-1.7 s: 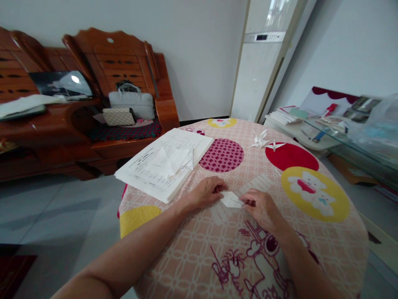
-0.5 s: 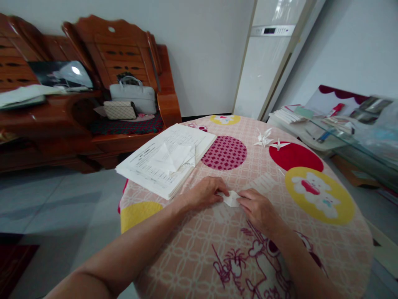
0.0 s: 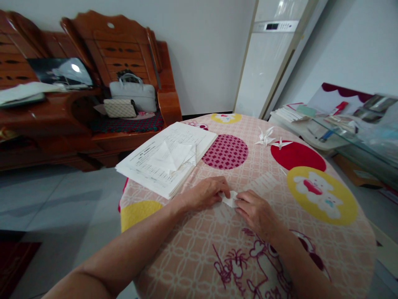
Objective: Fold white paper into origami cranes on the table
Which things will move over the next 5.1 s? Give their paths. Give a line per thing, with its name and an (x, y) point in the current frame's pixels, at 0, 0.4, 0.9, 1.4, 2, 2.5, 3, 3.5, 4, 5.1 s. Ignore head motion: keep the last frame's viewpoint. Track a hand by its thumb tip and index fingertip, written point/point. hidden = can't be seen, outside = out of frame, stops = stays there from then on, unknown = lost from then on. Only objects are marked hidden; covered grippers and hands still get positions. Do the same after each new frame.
left hand: (219, 198)/(229, 199) (228, 205)/(232, 203) (229, 205)/(231, 204) (230, 203)/(228, 205) (227, 200)/(227, 202) (227, 196)/(227, 199) (226, 197)/(225, 199) (226, 197)/(224, 198) (228, 198)/(224, 198) (231, 200)/(228, 191)
right hand: (238, 207)/(235, 210) (236, 206)/(234, 212) (236, 206)/(235, 212) (237, 204)/(235, 211) (240, 203)/(237, 209) (240, 201)/(239, 207) (238, 201)/(239, 206) stops

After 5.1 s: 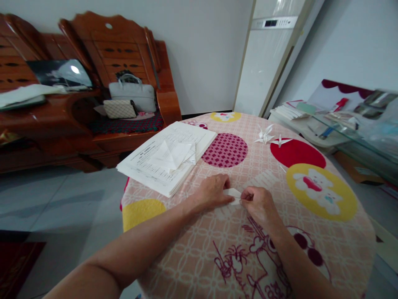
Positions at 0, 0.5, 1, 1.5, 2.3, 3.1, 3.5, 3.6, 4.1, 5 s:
white paper folded into a diamond: (234, 195) (234, 196) (237, 181) (238, 189) (237, 194) (238, 200) stops
left hand: (231, 197)/(227, 189) (225, 197)/(228, 191) (234, 188)/(224, 190) (247, 199)/(241, 199) (234, 184)/(228, 189) (230, 199)/(236, 202) (231, 205)/(234, 204) (232, 205)/(233, 205) (233, 203)/(234, 206) (231, 201)/(233, 204)
right hand: (243, 200)/(241, 201) (246, 201)/(245, 202) (247, 189)/(247, 197) (242, 187)/(241, 193) (242, 193)/(241, 198) (246, 197)/(241, 200) (241, 207)/(239, 208) (241, 207)/(240, 209) (239, 205)/(239, 211) (240, 203)/(235, 206)

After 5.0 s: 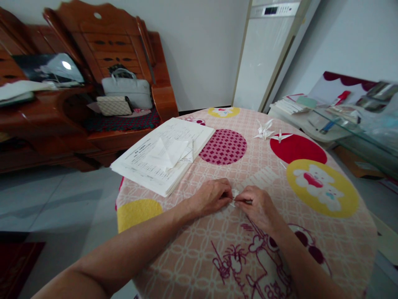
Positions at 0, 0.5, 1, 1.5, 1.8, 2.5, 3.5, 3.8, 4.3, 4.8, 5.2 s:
left hand: (229, 200)/(231, 202) (229, 197)/(230, 200) (228, 195)/(227, 198) (228, 194)/(226, 197) (228, 196)/(227, 195) (231, 197)/(228, 193) (224, 192)/(232, 188) (233, 194)/(233, 190) (232, 196)/(228, 196) (232, 195)/(232, 194) (236, 198)/(232, 198)
right hand: (238, 201)/(234, 205) (241, 199)/(239, 205) (240, 199)/(240, 204) (240, 199)/(240, 203) (240, 199)/(241, 204) (248, 201)/(247, 204) (240, 200)/(241, 203) (240, 200)/(242, 203) (240, 199)/(241, 189) (239, 195)/(240, 198) (241, 197)/(241, 200)

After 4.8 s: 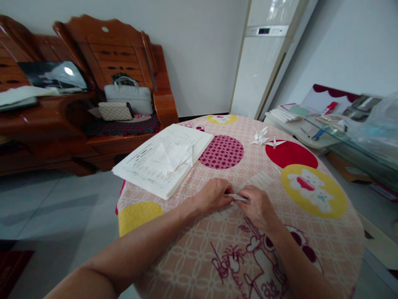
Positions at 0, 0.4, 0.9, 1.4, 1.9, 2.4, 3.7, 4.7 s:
right hand: (237, 198)/(237, 201) (238, 199)/(238, 203) (237, 209)/(238, 215) (238, 206)/(237, 213) (238, 205)/(235, 211) (240, 203)/(239, 209) (239, 204)/(239, 207) (237, 202)/(241, 205)

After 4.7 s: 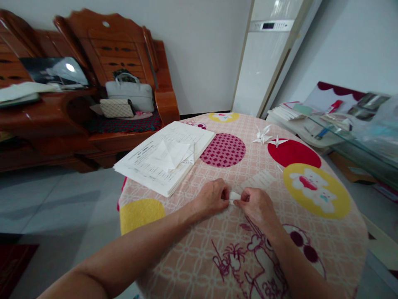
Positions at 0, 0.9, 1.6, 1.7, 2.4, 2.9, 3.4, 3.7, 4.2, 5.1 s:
white paper folded into a diamond: (234, 197) (235, 198) (238, 188) (238, 188) (234, 202) (237, 205) (237, 205) (237, 205) (236, 201) (236, 201)
left hand: (226, 200)/(227, 200) (234, 196)/(231, 196) (239, 189)/(235, 192) (239, 193)/(237, 193) (229, 189)/(229, 187) (231, 203)/(235, 207) (233, 208)/(233, 210) (232, 210)/(233, 209) (232, 207)/(232, 209) (229, 201)/(229, 205)
right hand: (238, 200)/(242, 204) (239, 201)/(243, 204) (240, 188)/(238, 193) (240, 188)/(237, 192) (237, 200)/(239, 207) (240, 199)/(241, 204) (238, 212)/(236, 210) (237, 211)/(237, 212) (240, 208)/(238, 214) (241, 204)/(240, 209)

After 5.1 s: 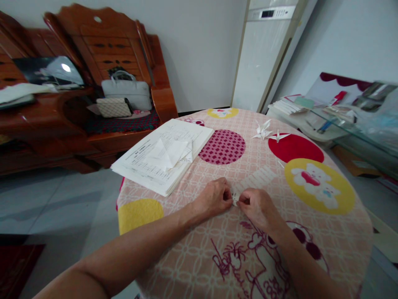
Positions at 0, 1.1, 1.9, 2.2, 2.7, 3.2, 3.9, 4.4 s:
white paper folded into a diamond: (236, 199) (235, 198) (235, 201) (234, 200) (233, 197) (238, 199) (237, 189) (241, 182)
left hand: (229, 199)/(229, 203) (227, 200)/(228, 200) (223, 200)/(234, 200) (224, 201)/(235, 203) (228, 198)/(235, 191) (227, 197)/(234, 194) (223, 168)/(225, 164) (240, 180)/(235, 187)
right hand: (242, 202)/(240, 207) (243, 203)/(241, 206) (240, 203)/(238, 200) (240, 203)/(238, 201) (240, 201)/(238, 197) (239, 195)/(237, 197) (240, 189)/(242, 190) (244, 182)/(246, 185)

